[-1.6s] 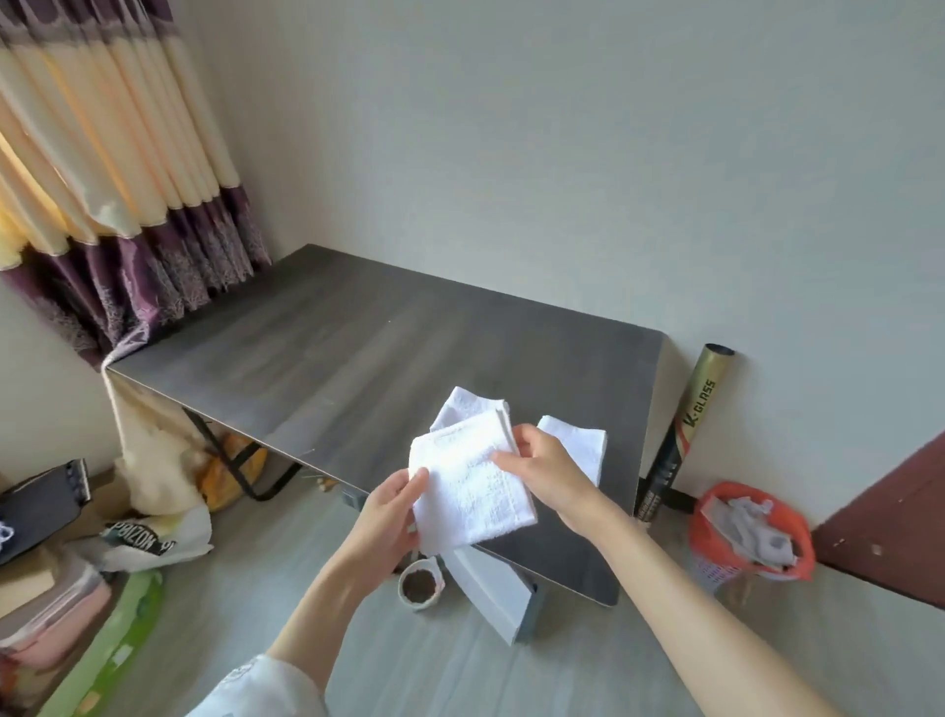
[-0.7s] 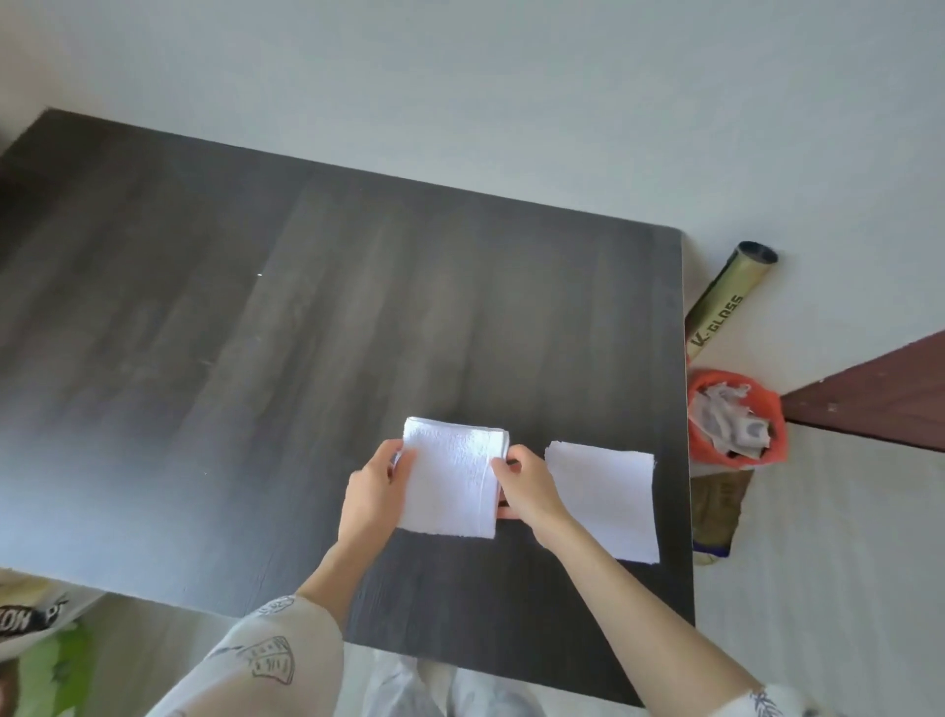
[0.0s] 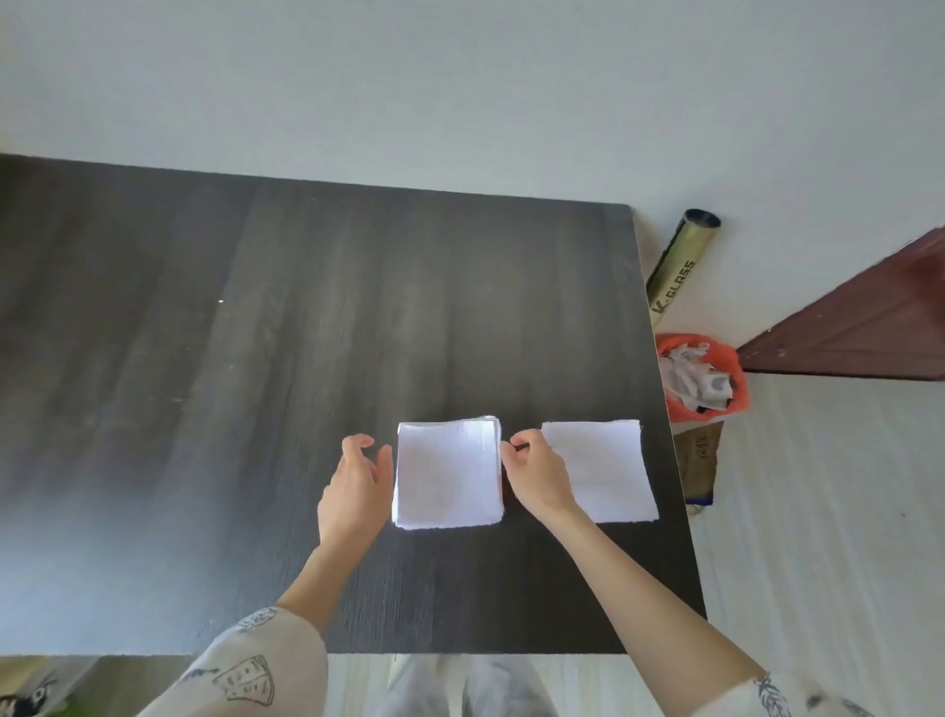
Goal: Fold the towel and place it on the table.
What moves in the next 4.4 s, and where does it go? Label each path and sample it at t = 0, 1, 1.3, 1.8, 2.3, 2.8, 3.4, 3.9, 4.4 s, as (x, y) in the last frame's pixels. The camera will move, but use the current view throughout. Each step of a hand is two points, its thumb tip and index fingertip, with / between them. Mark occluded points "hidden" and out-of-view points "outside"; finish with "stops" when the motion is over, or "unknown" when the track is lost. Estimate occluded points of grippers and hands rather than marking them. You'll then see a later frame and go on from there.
left hand: (383, 447)/(368, 442) outside outside outside outside outside outside outside unknown
right hand: (504, 441)/(509, 440) outside unknown

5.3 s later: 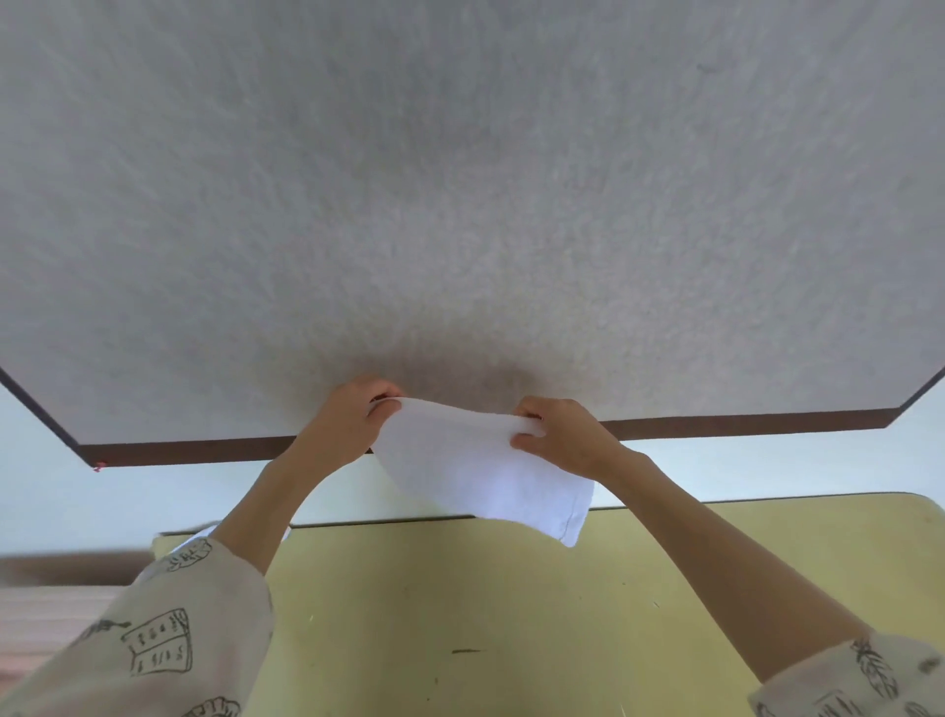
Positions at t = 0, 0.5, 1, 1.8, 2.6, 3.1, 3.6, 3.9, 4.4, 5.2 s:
small white towel: (481, 463) (442, 464) (452, 506) (489, 646) stops
left hand: (392, 394)/(398, 395) (369, 384)/(377, 386) (383, 480)/(379, 482) (421, 605)/(424, 606) (416, 600)/(415, 598) (417, 593)/(407, 590) (409, 598)/(399, 594) (467, 628)/(469, 601) (410, 635)/(389, 608) (411, 620)/(406, 638)
right hand: (512, 436)/(516, 426) (520, 428)/(523, 424) (546, 469)/(535, 470) (563, 615)/(560, 615) (556, 598)/(557, 602) (560, 597)/(558, 601) (554, 593)/(566, 582) (499, 627)/(498, 599) (499, 639)/(511, 603) (498, 639)/(511, 601)

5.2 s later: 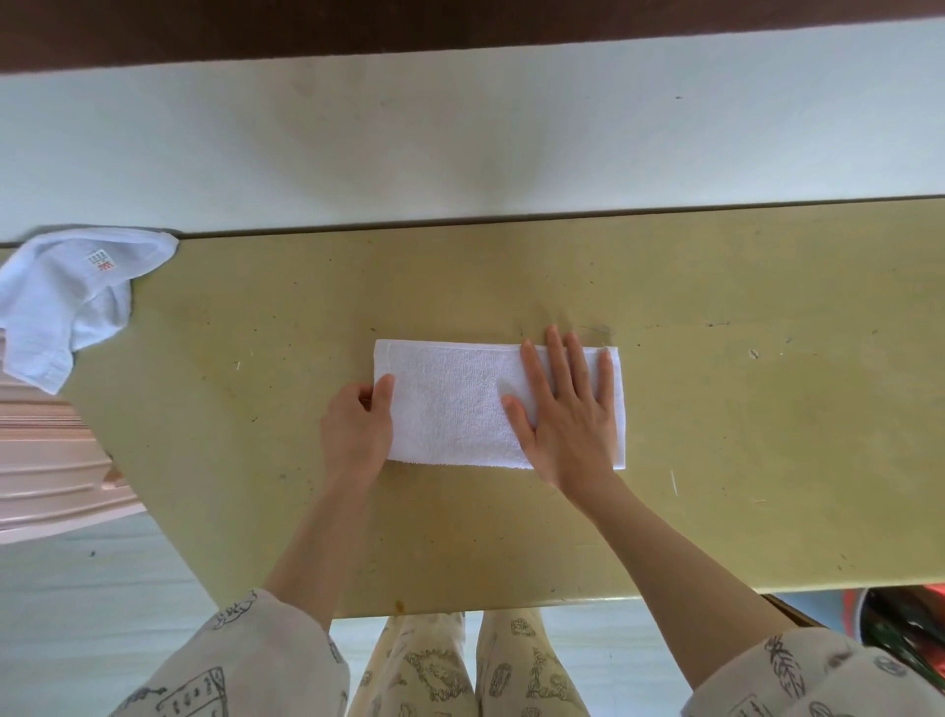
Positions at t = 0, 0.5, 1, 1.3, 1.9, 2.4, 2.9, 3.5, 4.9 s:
small white towel: (492, 405) (522, 382) (540, 376) (548, 378) (550, 385) (550, 384) (547, 383) (547, 383) (517, 435)
left hand: (382, 371)/(380, 389) (449, 321)/(448, 329) (587, 366)/(579, 349) (591, 373)/(595, 357) (523, 421)/(531, 387) (529, 428)/(540, 342) (533, 437)/(531, 329) (517, 382)/(517, 324) (480, 489)/(469, 420)
right hand: (510, 393)/(532, 344) (609, 365)/(590, 348) (620, 395)/(592, 383) (613, 392)/(590, 390) (598, 379)/(596, 375) (600, 386)/(606, 367) (569, 383)/(586, 337) (580, 387)/(597, 334) (544, 412)/(559, 424)

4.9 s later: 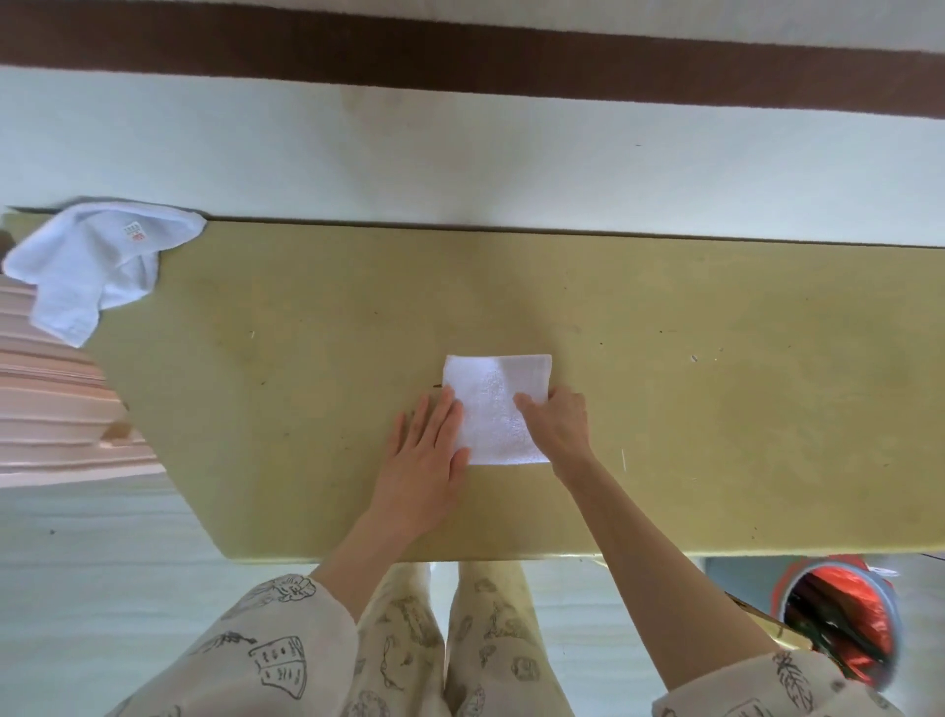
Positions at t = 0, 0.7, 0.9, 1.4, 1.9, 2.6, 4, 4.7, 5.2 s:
small white towel: (496, 409) (229, 661) outside hidden hidden hidden hidden hidden hidden
left hand: (462, 448)/(455, 396) outside outside unknown
right hand: (520, 393)/(531, 405) (238, 605)/(249, 630) outside unknown

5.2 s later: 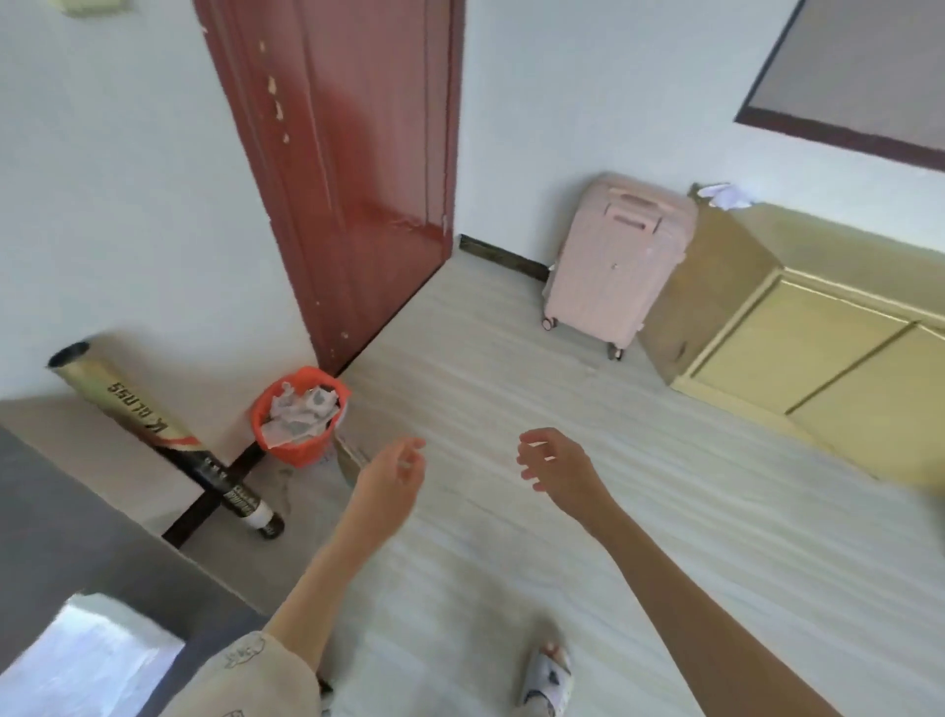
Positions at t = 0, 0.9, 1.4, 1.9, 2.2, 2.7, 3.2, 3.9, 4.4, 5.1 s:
small white towel: (725, 195) (725, 195) (725, 195) (725, 195) (725, 195) (731, 193) (831, 180) outside (901, 236) (879, 263)
left hand: (418, 459)/(424, 446) (746, 271)/(754, 273) (767, 220)/(765, 227) (745, 207)/(741, 211) (739, 200)/(734, 197) (734, 198)/(730, 204) (850, 162)/(851, 169) (922, 146)/(916, 150) (857, 232)/(853, 237) (839, 241)/(844, 239)
right hand: (519, 449)/(516, 445) (821, 275)/(810, 279) (830, 217)/(821, 220) (795, 218)/(795, 220) (779, 236)/(793, 226) (781, 238)/(795, 231) (838, 187)/(835, 186) outside outside/(937, 266) (920, 265)/(916, 270)

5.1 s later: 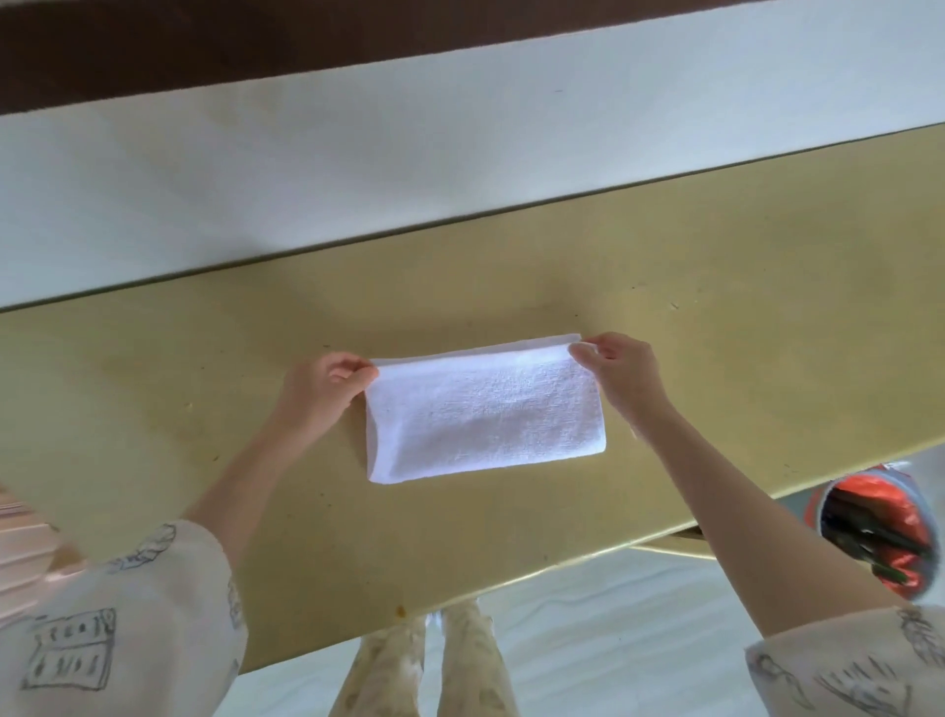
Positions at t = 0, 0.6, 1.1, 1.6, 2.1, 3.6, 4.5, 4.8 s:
left hand: (373, 370)/(377, 371) (370, 362)/(373, 368) (357, 354)/(361, 364) (353, 345)/(344, 339) (453, 401)/(445, 359) (386, 380)/(403, 344) (383, 386)/(358, 399) (388, 387)/(356, 387)
right hand: (573, 346)/(572, 345) (566, 335)/(574, 340) (570, 325)/(578, 338) (574, 317)/(589, 321) (497, 383)/(503, 342) (471, 387)/(473, 343) (503, 382)/(514, 339) (502, 381)/(514, 339)

